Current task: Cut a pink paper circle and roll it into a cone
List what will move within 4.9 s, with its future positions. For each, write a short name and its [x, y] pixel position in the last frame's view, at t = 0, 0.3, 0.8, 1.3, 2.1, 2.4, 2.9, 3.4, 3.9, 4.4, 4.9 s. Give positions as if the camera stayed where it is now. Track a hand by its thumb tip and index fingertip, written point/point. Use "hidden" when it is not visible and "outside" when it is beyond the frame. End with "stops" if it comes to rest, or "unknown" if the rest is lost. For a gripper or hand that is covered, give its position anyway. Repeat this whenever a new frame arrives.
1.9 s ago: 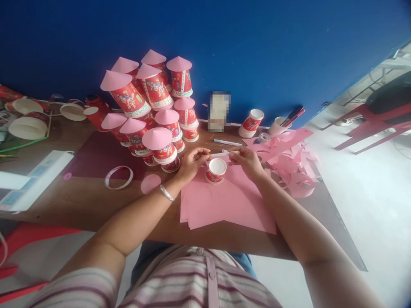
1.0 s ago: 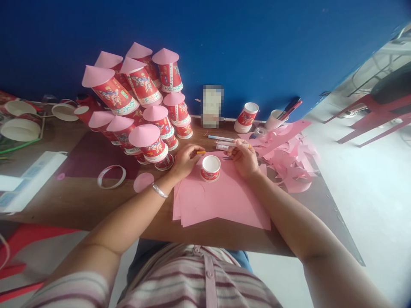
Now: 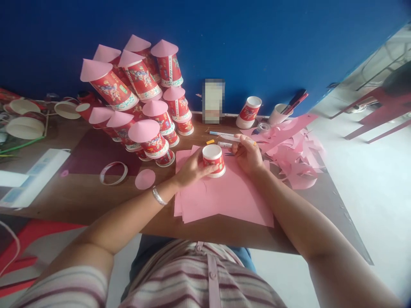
red printed paper cup: [213, 161] [207, 156] [207, 155] [210, 155] [207, 151] [206, 150] [203, 161] [202, 158] [204, 153] stops
white marker with orange end: [235, 139] [238, 139] [226, 149] [221, 155] [219, 156] [220, 158] [225, 157] [221, 160] [218, 164] [225, 160] [240, 152]
left hand: [218, 165]/[216, 151] [206, 149]/[210, 147] [201, 146]/[211, 146] [200, 142]/[207, 154] [200, 151]/[203, 150] [200, 147]/[205, 147] [199, 145]/[205, 140] [198, 142]/[202, 138] [201, 145]/[211, 144] [197, 143]/[205, 143] [197, 144]/[206, 145]
right hand: [240, 135]/[238, 140] [241, 134]/[238, 138] [211, 167]/[217, 147] [220, 163]/[211, 164] [220, 163]/[210, 163] [220, 164]/[212, 168] [222, 162]/[215, 155] [213, 165]/[213, 164] [217, 167]/[210, 171] [220, 163]/[217, 163] [231, 148]/[231, 152]

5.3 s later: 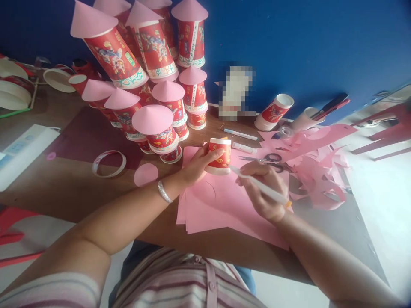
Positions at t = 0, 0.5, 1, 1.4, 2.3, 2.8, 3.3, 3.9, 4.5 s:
white marker with orange end: [262, 187] [255, 203] [256, 199] [255, 199] [254, 200] [253, 199] [254, 201] stops
left hand: [226, 147]/[227, 150] [229, 153]/[228, 152] [229, 154]/[227, 151] [229, 152]/[227, 151] [231, 155]/[227, 152] stops
right hand: [242, 179]/[242, 180] [235, 186]/[235, 189] [237, 185]/[237, 188] [237, 184]/[236, 189] [236, 183]/[235, 187] stops

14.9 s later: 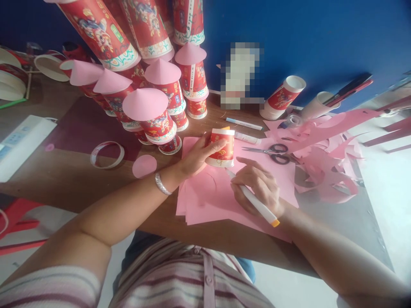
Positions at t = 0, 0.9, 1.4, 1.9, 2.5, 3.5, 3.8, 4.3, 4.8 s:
left hand: [228, 138]/[227, 141] [229, 143]/[228, 145] [229, 145]/[228, 145] stops

